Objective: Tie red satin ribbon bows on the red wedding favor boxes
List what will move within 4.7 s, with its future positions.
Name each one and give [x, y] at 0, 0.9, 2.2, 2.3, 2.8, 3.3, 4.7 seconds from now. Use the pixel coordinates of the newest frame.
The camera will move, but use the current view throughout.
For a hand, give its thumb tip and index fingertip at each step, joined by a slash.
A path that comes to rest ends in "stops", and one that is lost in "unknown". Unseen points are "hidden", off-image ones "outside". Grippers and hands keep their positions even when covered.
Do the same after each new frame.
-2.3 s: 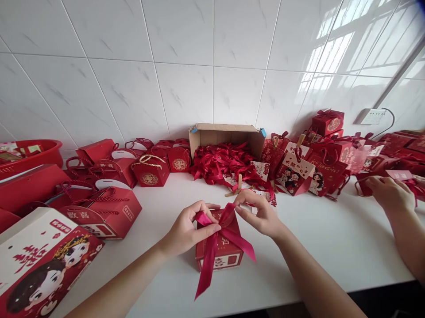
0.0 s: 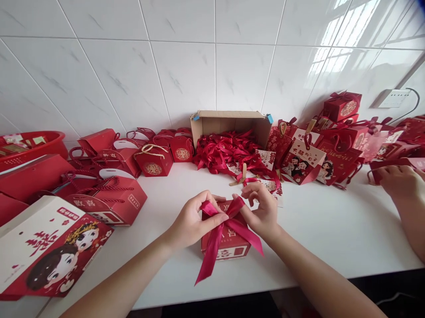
red favor box with satin bow: [225, 235] [226, 232] [223, 232] [224, 229] [223, 234] [222, 234] [217, 233]
left hand: [227, 215]/[217, 214] [227, 213]/[215, 212] [222, 207]/[211, 208] [221, 207]/[211, 208] [223, 211]/[209, 211] [221, 213]/[209, 213] [201, 192]/[201, 215]
right hand: [238, 198]/[244, 197] [239, 194]/[243, 196] [235, 194]/[233, 199] [235, 194]/[234, 197] [235, 195]/[233, 194] [233, 195]/[233, 200] [222, 212]/[220, 211]

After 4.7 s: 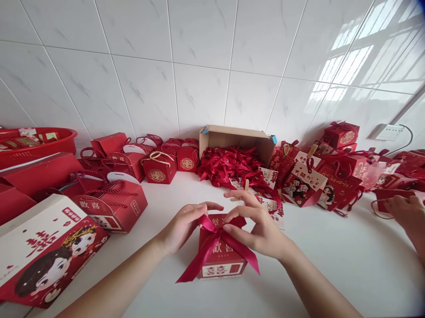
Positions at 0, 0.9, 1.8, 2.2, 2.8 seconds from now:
red favor box with satin bow: [221, 250] [222, 249] [212, 242] [204, 249] [246, 251]
left hand: [209, 205]/[207, 229] [204, 203]/[209, 217] [199, 204]/[202, 196] stops
right hand: [228, 227]/[226, 227] [224, 226]/[222, 224] [208, 282]/[247, 222] [194, 303]/[251, 246] [240, 277]/[283, 247]

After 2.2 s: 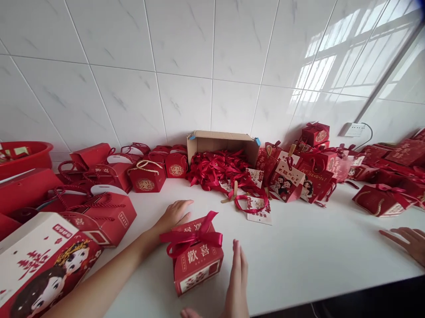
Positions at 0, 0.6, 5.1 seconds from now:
red favor box with satin bow: [196, 254] [237, 251] hidden
cream and red cartoon couple box: [41, 268] [41, 268] [230, 282]
left hand: [189, 213]/[194, 204] [190, 214]/[194, 205] outside/[68, 279]
right hand: [188, 310]/[240, 245] [233, 277]/[269, 242] [240, 266]/[242, 254]

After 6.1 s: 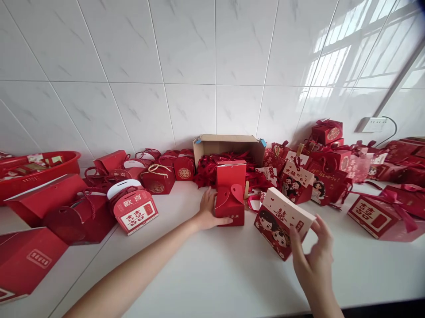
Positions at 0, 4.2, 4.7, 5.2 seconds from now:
red rope-handle box with rounded flaps: [81, 218] [193, 196] [180, 192] [169, 191]
left hand: [231, 223]/[220, 193] [179, 207]/[180, 187] [178, 200]/[175, 190] [198, 210]/[201, 197]

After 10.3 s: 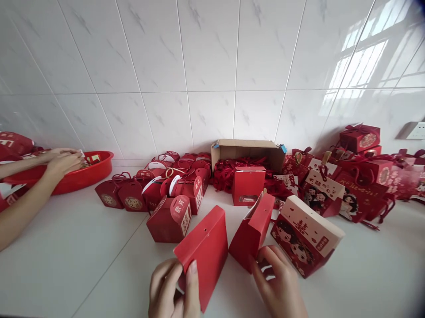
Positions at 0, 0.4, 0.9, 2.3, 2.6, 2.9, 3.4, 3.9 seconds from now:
plain red tapered box: [252, 231] [237, 236] [228, 190] stops
plain red tapered box: [205, 256] [214, 234] [215, 184] [208, 188] stops
small dark red box with gold emblem: [110, 193] [110, 193] [110, 193] [110, 193] [108, 195] [107, 197] [104, 223] [123, 212]
left hand: [191, 267]/[189, 257] [218, 256]/[209, 228] [216, 199]/[210, 181] [114, 211]/[93, 195] unknown
right hand: [253, 259]/[255, 268] [249, 261]/[250, 273] [235, 205]/[237, 208] [211, 240]/[206, 225] [214, 242]/[209, 218] [213, 243]/[206, 220] [211, 245]/[200, 232] [208, 249]/[193, 247]

